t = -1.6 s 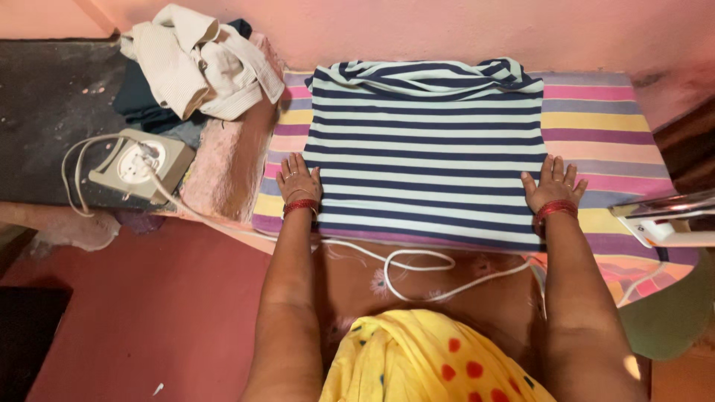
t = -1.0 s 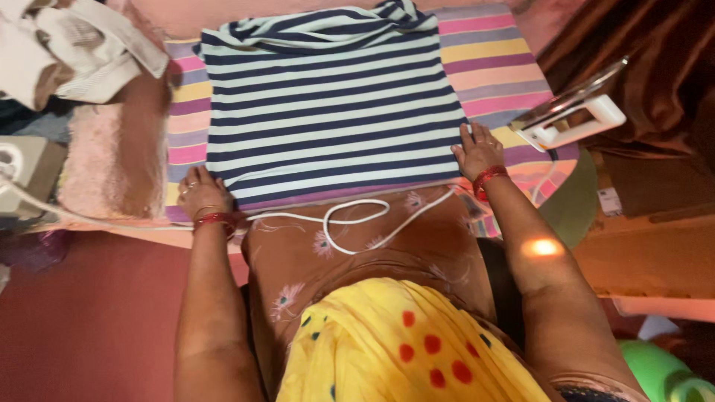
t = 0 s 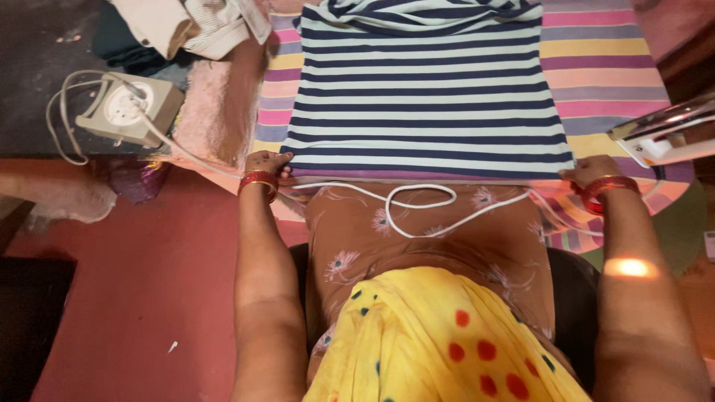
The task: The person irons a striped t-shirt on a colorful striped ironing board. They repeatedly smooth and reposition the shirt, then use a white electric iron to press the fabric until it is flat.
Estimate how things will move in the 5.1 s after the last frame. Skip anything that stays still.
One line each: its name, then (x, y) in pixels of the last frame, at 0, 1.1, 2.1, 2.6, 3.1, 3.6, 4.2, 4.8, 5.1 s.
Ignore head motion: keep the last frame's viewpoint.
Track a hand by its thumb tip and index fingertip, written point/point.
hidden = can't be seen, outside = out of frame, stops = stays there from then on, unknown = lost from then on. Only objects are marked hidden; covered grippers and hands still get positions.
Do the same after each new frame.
left hand: (290, 156)/(282, 161) (325, 177)/(324, 165) (361, 169)/(360, 167) (355, 159)/(361, 160) (372, 169)/(373, 166) (371, 173)/(375, 168) (369, 172)/(370, 171) (368, 178)/(362, 171) (326, 153)/(315, 158)
right hand: (559, 173)/(572, 183) (565, 173)/(573, 180) (568, 172)/(575, 181) (561, 170)/(576, 171) (419, 188)/(418, 181) (441, 168)/(439, 165) (481, 171)/(484, 170) (513, 154)/(523, 158) (547, 162)/(560, 168)

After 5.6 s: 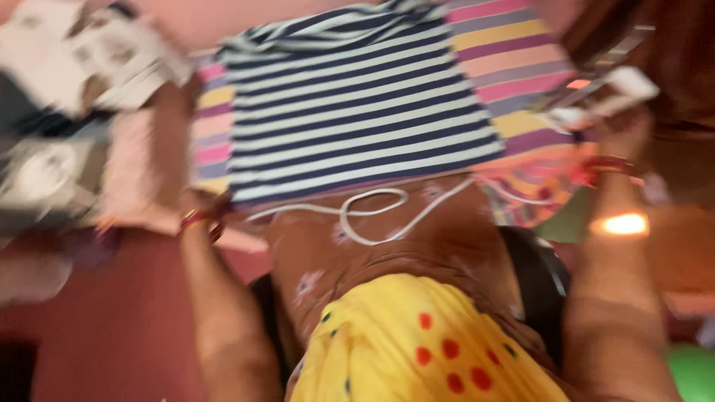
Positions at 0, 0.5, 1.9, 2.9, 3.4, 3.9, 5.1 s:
navy and white striped t-shirt: (352, 103) (334, 95) stops
white electric iron: (598, 92) (602, 91) (416, 161) (418, 102) (433, 68) (438, 46) (412, 60)
left hand: (233, 195)/(222, 203) (237, 195)/(226, 198) (316, 159)/(323, 150) (275, 166)/(251, 147) stops
right hand: (592, 115)/(610, 112) (609, 108)/(629, 90) (423, 151)/(425, 143) (428, 96)/(429, 62) (442, 58)/(446, 29) (445, 34)/(449, 14) (416, 54)/(419, 22)

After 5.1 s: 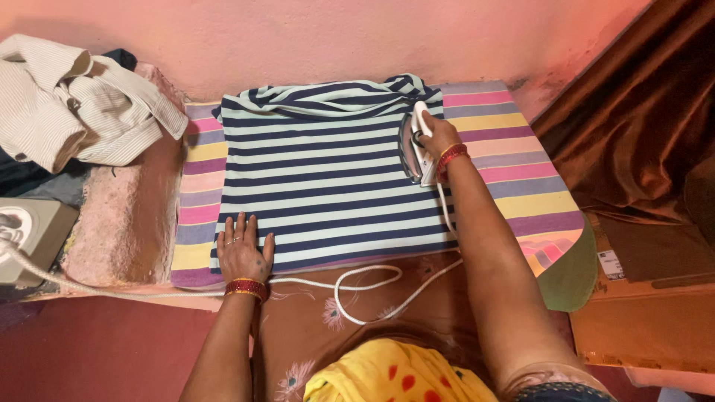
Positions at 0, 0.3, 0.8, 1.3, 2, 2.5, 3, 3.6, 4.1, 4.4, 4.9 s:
white electric iron: (418, 145) (406, 147) (396, 148) (373, 143) (349, 148) (329, 160) (312, 145) (287, 150) (275, 156) (257, 147) (256, 158)
right hand: (421, 139)/(424, 111) (412, 141)/(412, 112) (399, 141)/(398, 113) (378, 135)/(375, 106) (352, 142)/(347, 111) (333, 153)/(324, 122) (312, 139)/(305, 109) (289, 143)/(276, 113) (276, 151)/(261, 122) (259, 141)/(243, 113) (258, 151)/(241, 124)

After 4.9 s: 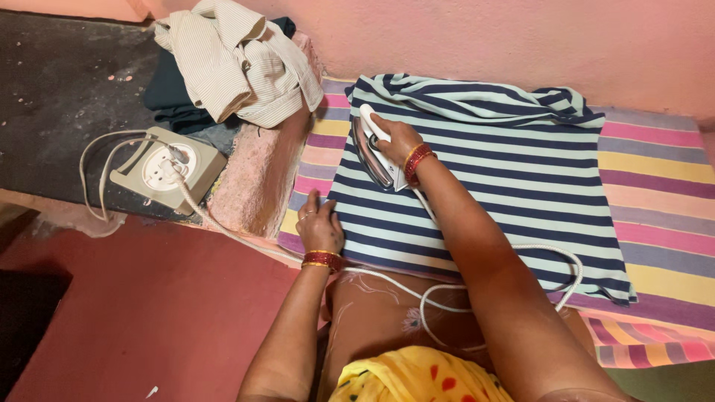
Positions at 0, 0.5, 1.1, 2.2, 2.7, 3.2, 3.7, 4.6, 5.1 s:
white electric iron: (375, 150) (374, 145) (362, 139) (368, 194) (363, 204) (358, 209) (354, 221) (353, 246) (392, 214)
left hand: (335, 216)/(335, 204) (328, 216)/(329, 218) (329, 218)/(329, 217) (332, 224)/(320, 222) (330, 225)/(321, 223) (332, 231)/(321, 236) (326, 235)/(321, 240) (327, 205)/(326, 203) (361, 221)/(356, 197)
right hand: (380, 143)/(371, 113) (375, 138)/(370, 108) (365, 133)/(361, 103) (371, 190)/(366, 156) (368, 200)/(361, 166) (363, 204)/(353, 168) (356, 216)/(350, 180) (351, 242)/(348, 201) (395, 210)/(397, 173)

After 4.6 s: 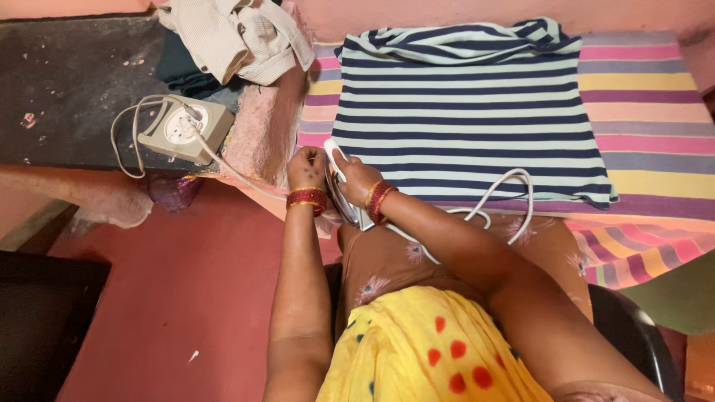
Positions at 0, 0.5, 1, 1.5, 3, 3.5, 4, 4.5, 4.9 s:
white electric iron: (347, 186) (380, 155) (375, 135) (413, 111) (533, 117) (555, 121) (569, 129) (572, 137) (554, 162)
left hand: (320, 154)/(319, 154) (354, 169)/(347, 148) (357, 171)/(340, 149) (354, 171)/(337, 148) (377, 178)/(363, 154) stops
right hand: (345, 182)/(337, 146) (381, 150)/(380, 116) (375, 130)/(374, 97) (415, 104)/(418, 72) (541, 109)/(560, 78) (567, 117)/(587, 84) (582, 126)/(602, 91) (587, 141)/(587, 100) (579, 171)/(560, 141)

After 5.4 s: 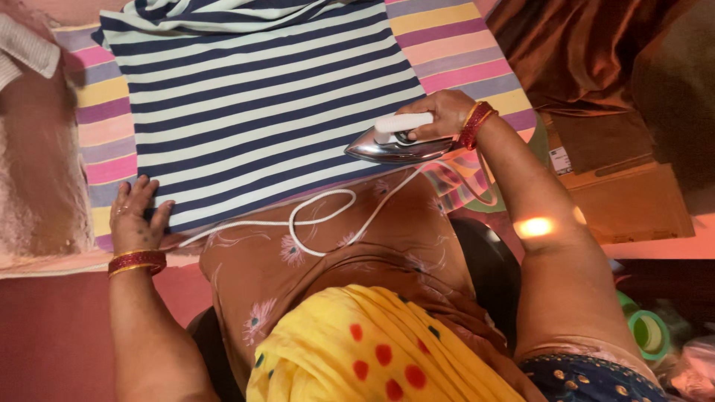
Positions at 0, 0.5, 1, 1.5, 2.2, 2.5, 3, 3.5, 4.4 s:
white electric iron: (400, 140) (395, 143) (379, 146) (338, 154) (268, 169) (242, 174) (222, 186) (199, 197) (346, 154)
left hand: (174, 206)/(159, 184) (159, 212)/(139, 219) (155, 204)/(142, 211) (159, 199)/(147, 206) (163, 202)/(150, 215) (165, 203)/(150, 205) (157, 199)/(149, 203) (135, 190)/(129, 197) (205, 178)/(177, 156)
right hand: (416, 140)/(399, 114) (403, 142)/(394, 118) (383, 142)/(381, 119) (339, 151)/(336, 127) (260, 166)/(259, 146) (232, 170)/(233, 151) (216, 183)/(209, 162) (194, 195)/(187, 174) (342, 145)/(346, 124)

